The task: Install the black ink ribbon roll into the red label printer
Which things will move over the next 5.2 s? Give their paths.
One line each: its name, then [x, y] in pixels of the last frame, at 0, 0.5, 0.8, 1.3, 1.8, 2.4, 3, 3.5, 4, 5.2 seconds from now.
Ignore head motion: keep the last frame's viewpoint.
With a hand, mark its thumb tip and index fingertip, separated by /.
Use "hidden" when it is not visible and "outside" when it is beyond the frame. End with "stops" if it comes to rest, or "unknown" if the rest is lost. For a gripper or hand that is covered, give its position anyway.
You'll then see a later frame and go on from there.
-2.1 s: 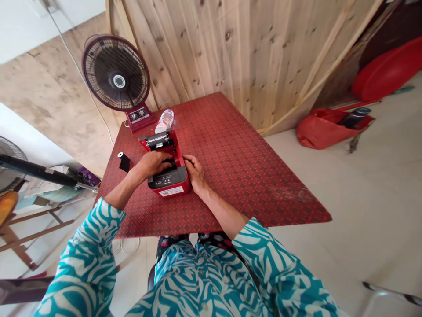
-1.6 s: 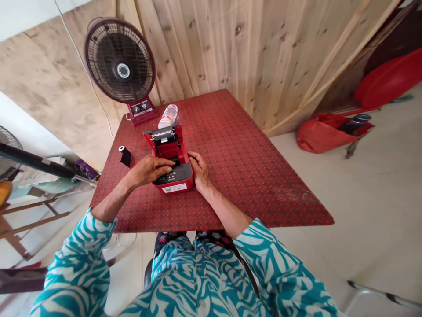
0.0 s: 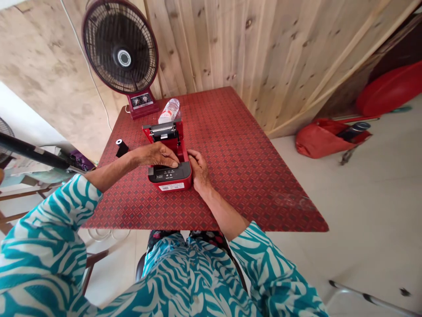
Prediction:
left hand: [177, 165]/[180, 168] [170, 163]/[177, 166] [170, 157]/[177, 158] [171, 174]/[177, 171] [170, 187]/[177, 185] [158, 190]/[169, 183] [140, 143]/[140, 127] [151, 159]/[150, 146] [154, 159]/[148, 145] [155, 173]/[156, 149]
right hand: [189, 155]/[185, 152] [189, 156]/[186, 153] [189, 156]/[186, 152] [189, 156]/[186, 153] [188, 156]/[187, 152] [178, 189]/[172, 182] [179, 190]/[169, 182] [180, 191]/[171, 183] [184, 152]/[186, 144] [198, 150]/[193, 146]

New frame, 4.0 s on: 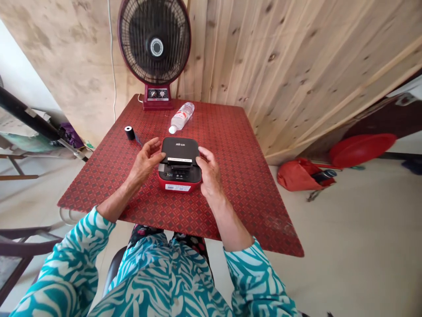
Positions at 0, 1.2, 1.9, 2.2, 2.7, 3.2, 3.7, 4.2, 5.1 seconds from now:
black ink ribbon roll: hidden hidden [179, 164] [180, 162] [178, 159] [142, 127] [149, 134] stops
black ink ribbon roll: [130, 133] [130, 133] [130, 133] [130, 133] [130, 133] [130, 134] [129, 136] [129, 137] [179, 157]
left hand: [164, 153]/[160, 138] [163, 169]/[168, 144] [163, 165]/[169, 151] [179, 157]/[184, 160] [178, 163]/[184, 161] [143, 129]/[145, 120] [140, 127]/[139, 119] [134, 139]/[132, 133] [176, 159]/[181, 156]
right hand: [196, 155]/[198, 147] [210, 157]/[205, 151] [202, 160]/[198, 155] [201, 160]/[196, 156] [198, 160]/[193, 156] [197, 161]/[194, 157] [198, 162]/[195, 158] [197, 162]/[196, 159] [197, 160]/[193, 154]

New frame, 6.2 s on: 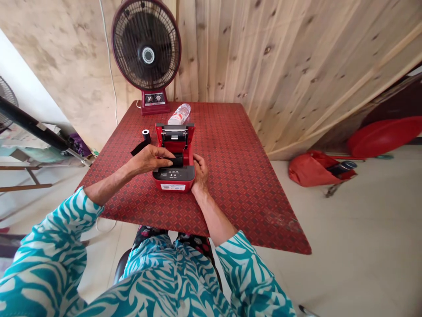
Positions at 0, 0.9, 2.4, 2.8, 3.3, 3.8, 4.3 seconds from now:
left hand: [173, 164]/[175, 162] [171, 181]/[176, 180] [161, 157]/[162, 148] [160, 158]/[159, 144] [160, 163]/[160, 146] [158, 170]/[157, 145] [159, 171]/[156, 146]
right hand: [194, 160]/[191, 155] [195, 158]/[192, 154] [185, 185]/[178, 174] [190, 154]/[192, 146] [190, 156]/[193, 146] [195, 155]/[195, 148] [202, 154]/[199, 149]

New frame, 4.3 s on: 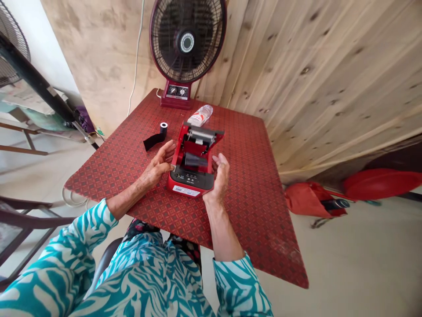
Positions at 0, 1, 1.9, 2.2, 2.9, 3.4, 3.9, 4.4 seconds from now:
black ink ribbon roll: [163, 130] [163, 130] [163, 130] [163, 130] [162, 127] [164, 126] [199, 159] [197, 163]
black ink ribbon roll: [194, 160] [192, 157] [148, 111] [151, 119] [151, 125] stops
left hand: [171, 168]/[174, 141] [190, 159]/[192, 161] [148, 112]/[146, 103] [150, 121]/[148, 113] [157, 126]/[162, 120] [163, 127]/[165, 117] [194, 163]/[197, 154] [194, 164]/[198, 159]
right hand: [223, 163]/[218, 155] [210, 162]/[204, 155] stops

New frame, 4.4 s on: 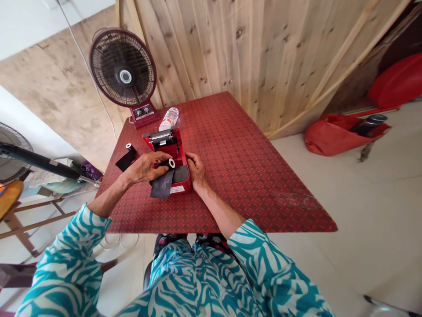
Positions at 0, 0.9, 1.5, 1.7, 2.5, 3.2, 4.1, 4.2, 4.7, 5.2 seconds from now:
black ink ribbon roll: [166, 166] [169, 166] [164, 169] [162, 170] [159, 172] hidden hidden hidden hidden hidden
left hand: [169, 167]/[173, 161] [166, 159]/[169, 157] [148, 142]/[151, 134] [145, 145]/[151, 137] [142, 148]/[149, 138] [156, 167]/[154, 154] [158, 171]/[156, 151] [157, 171]/[156, 151] [156, 178]/[155, 151] [159, 180]/[155, 152]
right hand: [188, 159]/[183, 156] [189, 157]/[185, 153] [170, 174]/[169, 175] [171, 175]/[170, 176] [174, 184]/[171, 186] [176, 193]/[171, 191] [185, 161]/[186, 150] [185, 160]/[186, 150] [189, 157]/[189, 152] [194, 158]/[191, 152]

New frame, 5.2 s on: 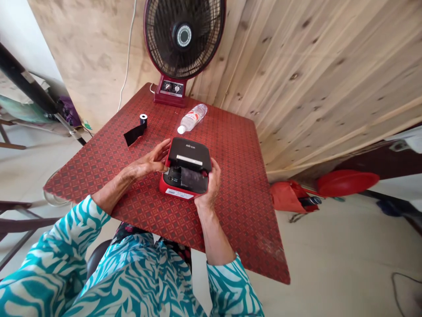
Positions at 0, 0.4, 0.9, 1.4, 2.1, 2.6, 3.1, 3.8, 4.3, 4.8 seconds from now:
red label printer with black lid: [185, 169] [185, 164] [181, 160] [180, 159] [181, 158] [180, 156] [179, 158] [179, 160] [181, 164] [182, 163]
black ink ribbon roll: hidden [185, 158] [185, 158] [186, 158] [181, 155] [179, 150] [179, 149] [148, 99] [151, 93] [157, 127]
left hand: [165, 170]/[174, 139] [165, 168]/[177, 144] [177, 154]/[177, 146] [196, 163]/[198, 163] [190, 160]/[183, 151] [185, 158]/[185, 148] [184, 157]/[185, 146] [154, 99]/[154, 95] [152, 92]/[149, 81] [156, 133]/[160, 127]
right hand: [213, 168]/[209, 159] [211, 167]/[206, 158] [208, 162]/[202, 155] [204, 160]/[200, 152] [202, 160]/[198, 153] [200, 161]/[196, 154] [199, 162]/[196, 154] [201, 164]/[197, 156] stops

